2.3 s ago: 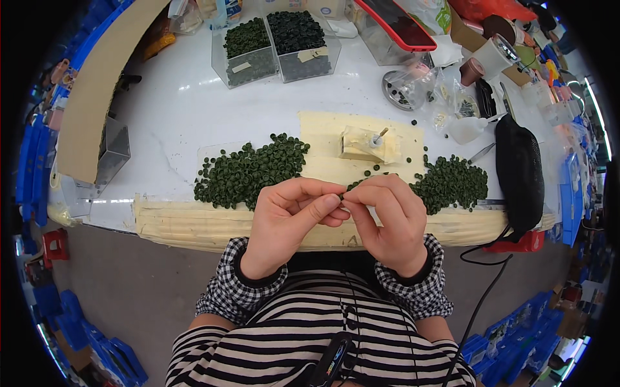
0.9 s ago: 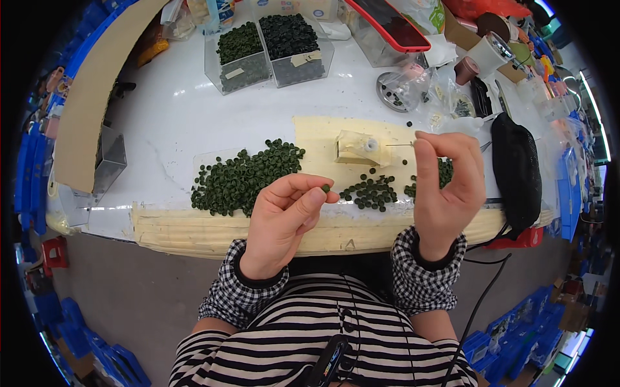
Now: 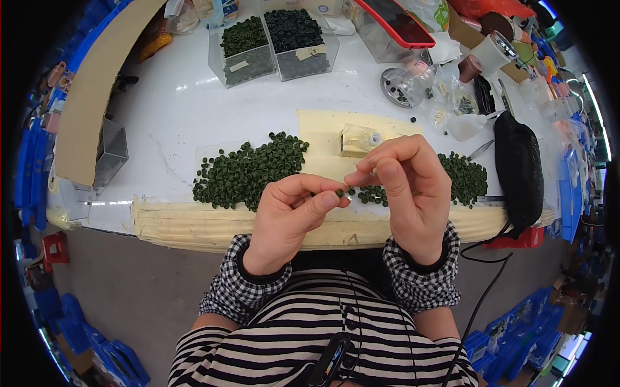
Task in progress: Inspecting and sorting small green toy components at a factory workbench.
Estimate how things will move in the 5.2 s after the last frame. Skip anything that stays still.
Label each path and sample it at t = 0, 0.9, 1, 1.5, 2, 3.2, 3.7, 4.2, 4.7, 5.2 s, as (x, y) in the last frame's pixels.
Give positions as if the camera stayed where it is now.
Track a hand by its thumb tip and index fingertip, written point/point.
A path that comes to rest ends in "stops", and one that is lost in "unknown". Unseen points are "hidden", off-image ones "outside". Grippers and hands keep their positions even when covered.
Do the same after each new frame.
wood-handled glue needle: (369, 175) (378, 129) stops
small green toy wheel half: (340, 193) (322, 193) (328, 195) (323, 194) (346, 198) stops
small green toy wheel disc: hidden hidden hidden hidden (381, 176) (354, 196) stops
left hand: (328, 195)/(337, 187) (316, 195)/(322, 186) (320, 196)/(327, 185) (312, 198)/(321, 186) (339, 202)/(346, 191) stops
right hand: (380, 162)/(373, 163) (449, 150)/(453, 150) (443, 153)/(447, 153) (426, 157)/(436, 156) (386, 185)/(386, 169) (354, 205)/(358, 192) (356, 203)/(357, 192) (356, 210)/(354, 190) (356, 214)/(352, 195) (359, 214)/(355, 193)

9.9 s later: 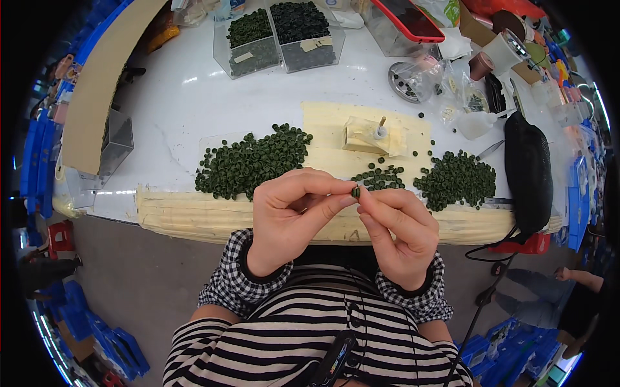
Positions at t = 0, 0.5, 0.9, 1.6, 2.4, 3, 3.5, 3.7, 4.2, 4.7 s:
wood-handled glue needle: (383, 122) (383, 122) (383, 122) (383, 122) (383, 122) (382, 119) (391, 143) (379, 156) (367, 158) (386, 120)
small green toy wheel half: (355, 193) (355, 194) (354, 194) (346, 178) hidden hidden hidden hidden hidden hidden
small green toy wheel disc: (357, 193) (358, 194) (356, 194) (348, 179) hidden hidden hidden hidden hidden hidden
left hand: (344, 201)/(349, 186) (345, 203)/(349, 188) (344, 203)/(349, 189) (336, 177)/(347, 165) (308, 187)/(330, 170) (322, 164)/(339, 147) (322, 167)/(342, 157) (325, 167)/(346, 162) (327, 167)/(345, 167) (330, 168)/(346, 161)
right hand: (361, 213)/(360, 189) (361, 214)/(359, 192) (360, 215)/(358, 193) (412, 186)/(413, 166) (483, 135)/(497, 119) (387, 125)/(393, 118) (389, 152)/(396, 145) (374, 152)/(377, 147) (369, 153)/(370, 147) (391, 123)/(402, 120)

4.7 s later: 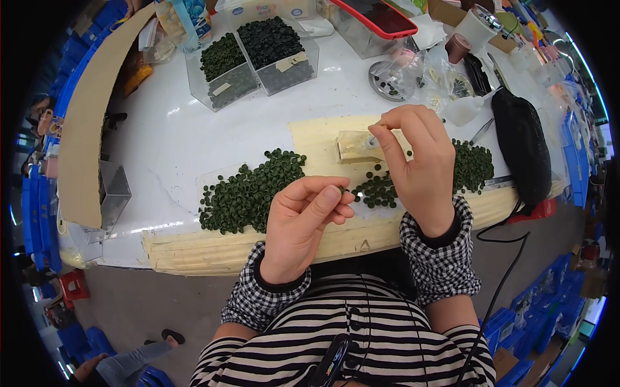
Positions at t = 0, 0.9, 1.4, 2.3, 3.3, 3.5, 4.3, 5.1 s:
small green toy wheel half: (341, 190) (338, 189) (341, 190) (341, 188) (352, 200) (353, 199) (353, 197) (352, 193)
small green toy wheel disc: hidden hidden (362, 182) (344, 188) (355, 200) (356, 198) (356, 196) (355, 193)
left hand: (328, 188)/(342, 177) (328, 196)/(335, 178) (328, 196)/(339, 179) (332, 194)/(341, 182) (343, 210)/(346, 194) (345, 210)/(346, 192) (346, 206)/(348, 192) (345, 205)/(348, 190)
right hand: (380, 130)/(390, 126) (431, 151)/(434, 147) (371, 191)/(372, 180) (354, 202)/(348, 186) (355, 218)/(352, 199) (357, 217)/(355, 198) (357, 215)/(354, 196) (361, 212)/(357, 191)

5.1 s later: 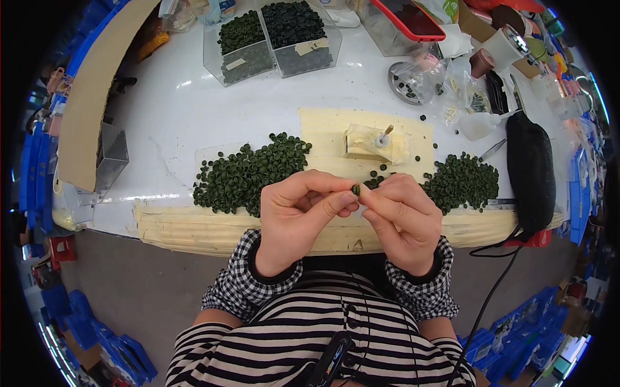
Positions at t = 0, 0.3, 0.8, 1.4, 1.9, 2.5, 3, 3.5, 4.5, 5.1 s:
small green toy wheel disc: (357, 190) (358, 190) (359, 194) (360, 193) (362, 192) (361, 193) (364, 195) (364, 195) (371, 188) hidden
left hand: (346, 200)/(351, 185) (345, 199)/(349, 185) (346, 203)/(352, 188) (348, 204)/(353, 189) (348, 202)/(354, 185) (348, 202)/(353, 186) (351, 202)/(358, 187) (351, 203)/(357, 186) (355, 199)/(359, 181) (303, 201)/(306, 185)
right hand: (361, 211)/(361, 188) (361, 212)/(360, 185) (360, 213)/(357, 192) (360, 213)/(359, 192) (364, 212)/(362, 189) (361, 213)/(361, 189) (366, 217)/(365, 191) (366, 217)/(366, 192) (381, 206)/(382, 183) (381, 212)/(383, 197)

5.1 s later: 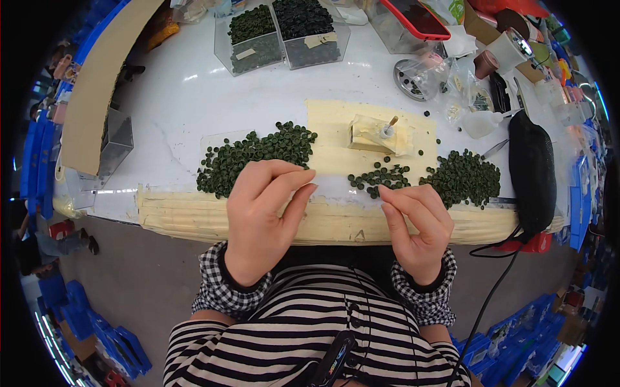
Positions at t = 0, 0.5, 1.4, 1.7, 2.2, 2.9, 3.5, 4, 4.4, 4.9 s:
small green toy wheel half: hidden hidden (258, 161) (222, 161) (283, 155) (344, 180) (366, 190) (359, 172) (357, 182) (358, 185)
left hand: (307, 189)/(310, 172) (276, 192)/(278, 179) (251, 168)/(251, 157) (210, 161)/(213, 144) (263, 140)/(286, 143) (326, 150)/(349, 181) (354, 187)/(364, 185) (347, 172)/(359, 171) (350, 187)/(363, 175) (351, 187)/(360, 172)

